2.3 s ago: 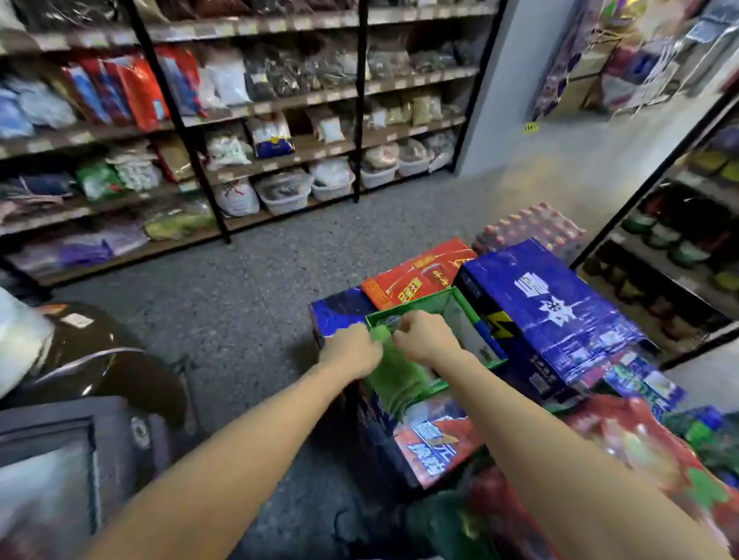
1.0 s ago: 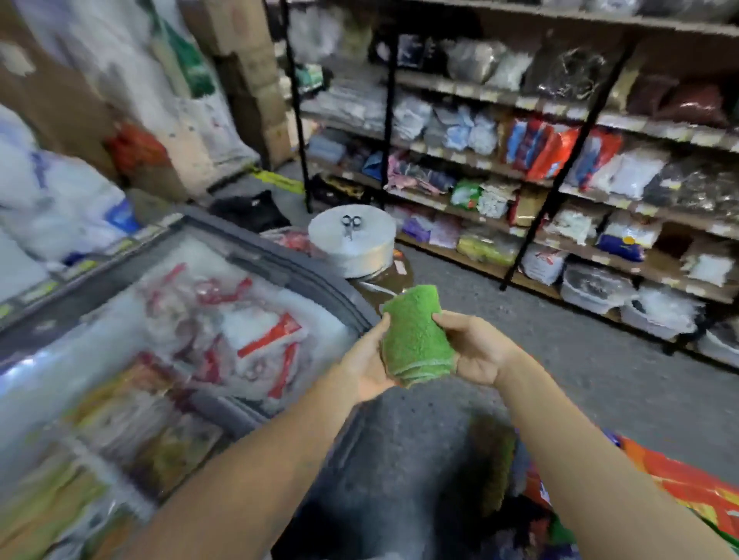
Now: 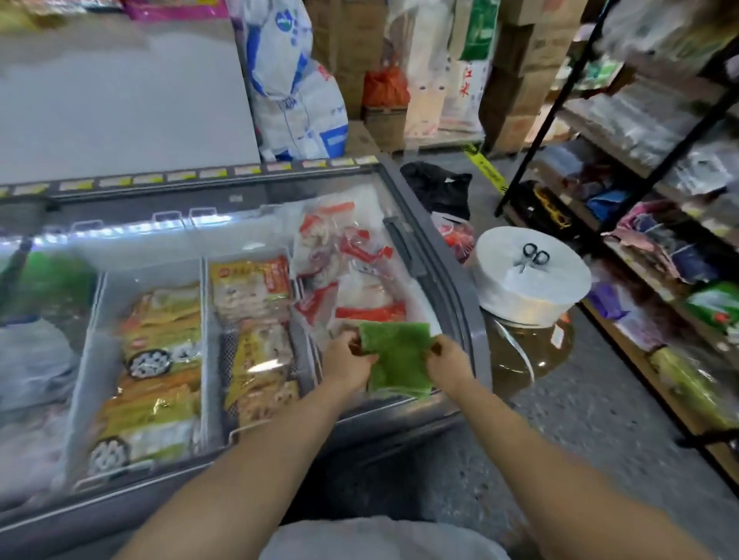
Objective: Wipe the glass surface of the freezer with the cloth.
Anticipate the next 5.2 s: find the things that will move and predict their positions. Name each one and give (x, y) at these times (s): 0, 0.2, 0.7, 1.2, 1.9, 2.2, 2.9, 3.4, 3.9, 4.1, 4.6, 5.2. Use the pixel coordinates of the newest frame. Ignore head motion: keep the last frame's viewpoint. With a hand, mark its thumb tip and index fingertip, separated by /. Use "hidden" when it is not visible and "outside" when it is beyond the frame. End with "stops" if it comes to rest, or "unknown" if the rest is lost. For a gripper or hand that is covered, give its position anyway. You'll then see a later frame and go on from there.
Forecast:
green cloth: (396, 357) (400, 335) (387, 331) (382, 334) (373, 322) (378, 338) (389, 349) (430, 354) (396, 330) (376, 315) (394, 346) (353, 262)
left hand: (378, 356)/(369, 343) (381, 337)/(371, 322) (382, 360)/(376, 316) (336, 312)/(306, 292) stops
right hand: (431, 357)/(427, 355) (431, 325)/(429, 321) (401, 350)/(396, 313) (362, 347)/(364, 318) (352, 334)/(354, 306) (358, 353)/(355, 323) (370, 365)/(369, 332) (424, 362)/(426, 327) (377, 340)/(381, 307) (356, 316)/(355, 290) (376, 363)/(382, 328) (331, 263)/(331, 243)

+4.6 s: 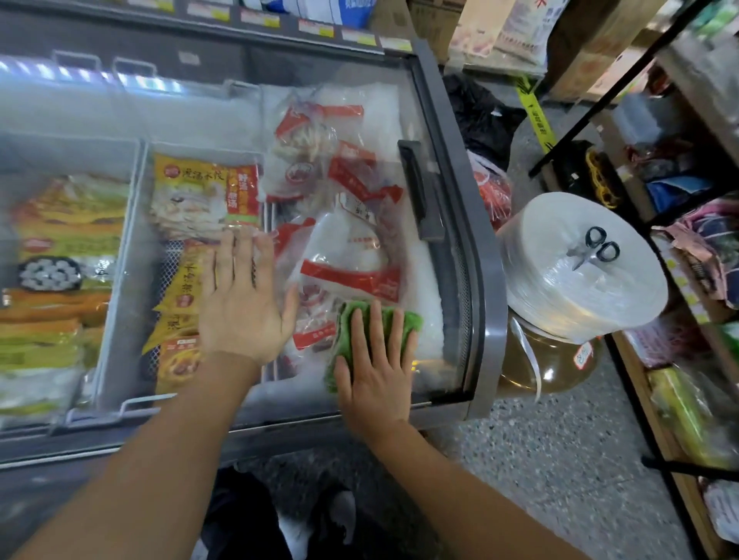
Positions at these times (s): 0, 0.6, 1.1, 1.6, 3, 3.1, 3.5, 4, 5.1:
green cloth: (374, 341) (343, 201) (346, 264) (325, 171) (363, 213) (361, 209) (342, 121) (355, 154) (284, 89)
left hand: (290, 280)/(258, 238) (295, 280)/(263, 237) (288, 286)/(263, 241) (295, 283)/(262, 245) (289, 231)/(259, 219) (293, 225)/(261, 210) (307, 187)/(273, 181) (297, 173)/(265, 162) (293, 189)/(267, 169)
right hand: (343, 357)/(363, 310) (308, 195)/(316, 163) (310, 267)/(321, 228) (292, 158)/(301, 132) (333, 215)/(357, 186) (330, 206)/(356, 179) (316, 110)/(332, 89) (328, 157)/(353, 132) (262, 83)/(269, 63)

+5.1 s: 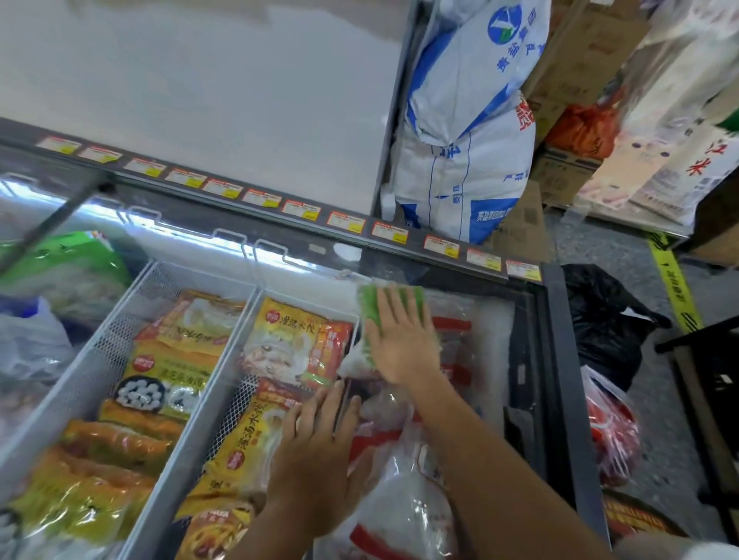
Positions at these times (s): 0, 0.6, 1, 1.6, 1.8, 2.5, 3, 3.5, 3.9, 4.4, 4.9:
green cloth: (390, 318) (408, 309) (434, 336) (377, 337) (363, 389) outside outside outside outside outside (228, 515)
left hand: (367, 452)/(348, 405) (368, 442)/(349, 410) (370, 445)/(351, 406) (327, 441)/(310, 387) (297, 449)/(292, 399) (206, 555)/(224, 475) outside/(154, 529) outside/(121, 533) outside/(128, 535) outside/(131, 541) outside/(131, 541)
right hand: (370, 315)/(383, 285) (375, 297)/(402, 274) (413, 343)/(420, 310) (341, 337)/(342, 303) (330, 407)/(322, 363) outside outside outside/(227, 508) outside outside/(191, 510) (181, 506)/(218, 450)

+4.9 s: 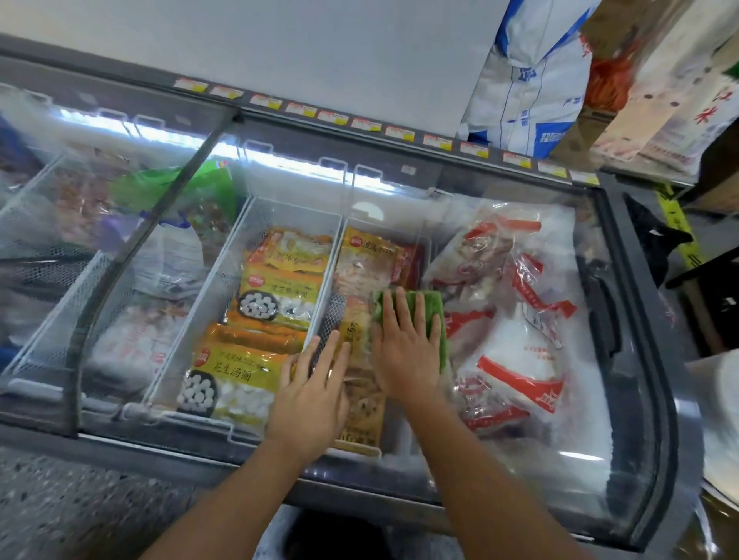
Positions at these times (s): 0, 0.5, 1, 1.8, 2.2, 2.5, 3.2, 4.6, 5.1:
green cloth: (410, 328) (410, 324) (418, 220) (406, 201) (429, 223) (422, 203) (331, 203) (219, 508) (300, 328)
left hand: (343, 392)/(339, 352) (348, 315)/(342, 294) (351, 275)/(343, 259) (358, 240)/(342, 228) (357, 241)/(342, 231) (340, 235)/(325, 220) (283, 262)/(264, 242) (186, 415)/(176, 392) (200, 386)/(203, 357)
right hand: (379, 321)/(391, 291) (380, 325)/(396, 295) (390, 216)/(403, 197) (381, 202)/(389, 182) (408, 219)/(434, 203) (396, 193)/(423, 182) (307, 216)/(301, 195) (219, 461)/(212, 468) (305, 340)/(288, 343)

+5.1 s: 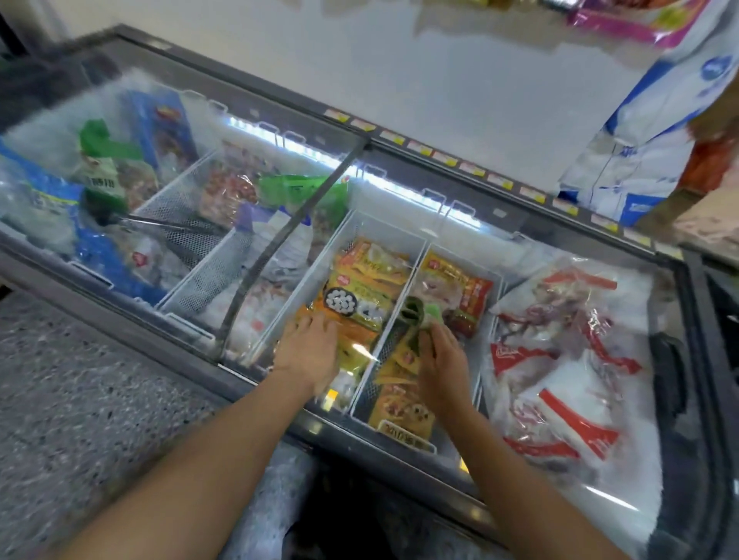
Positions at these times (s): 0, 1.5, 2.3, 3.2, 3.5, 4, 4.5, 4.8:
green cloth: (421, 320) (386, 227) (438, 197) (359, 189) (401, 180) (347, 244) (312, 296) (323, 287)
left hand: (329, 347)/(330, 327) (362, 245)/(353, 236) (362, 243)/(354, 239) (361, 245)/(355, 236) (360, 242)/(353, 229) (301, 281)/(304, 258) (277, 298)/(279, 274) (269, 311)/(275, 282)
right hand: (424, 329)/(409, 329) (382, 239)/(387, 216) (427, 191)/(448, 185) (359, 194)/(351, 176) (391, 182)/(403, 169) (348, 255)/(341, 233) (300, 319)/(297, 289) (306, 295)/(323, 270)

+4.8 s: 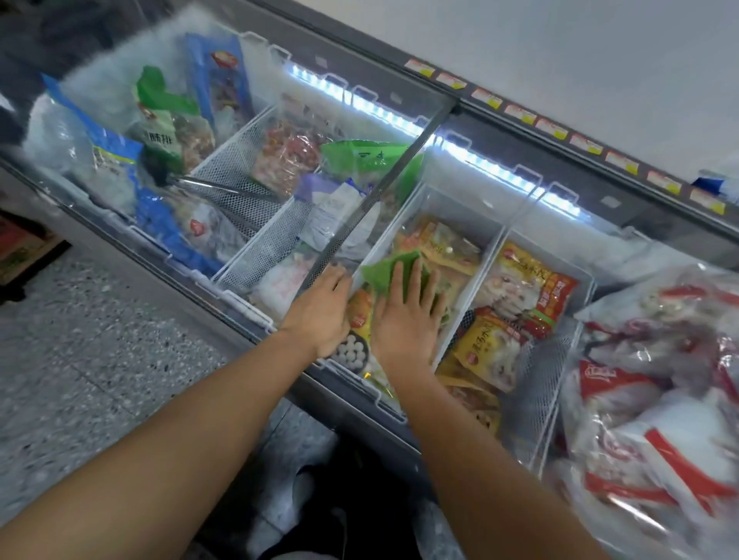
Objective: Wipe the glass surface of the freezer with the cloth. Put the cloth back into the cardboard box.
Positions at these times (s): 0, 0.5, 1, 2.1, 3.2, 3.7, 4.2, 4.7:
green cloth: (402, 284) (375, 360) (469, 411) outside outside hidden hidden outside
left hand: (341, 309)/(348, 274) (364, 326)/(357, 289) (450, 386)/(437, 341) outside/(679, 542) outside unknown
right hand: (382, 293)/(403, 263) (378, 394)/(361, 350) (455, 443)/(441, 396) outside outside unknown

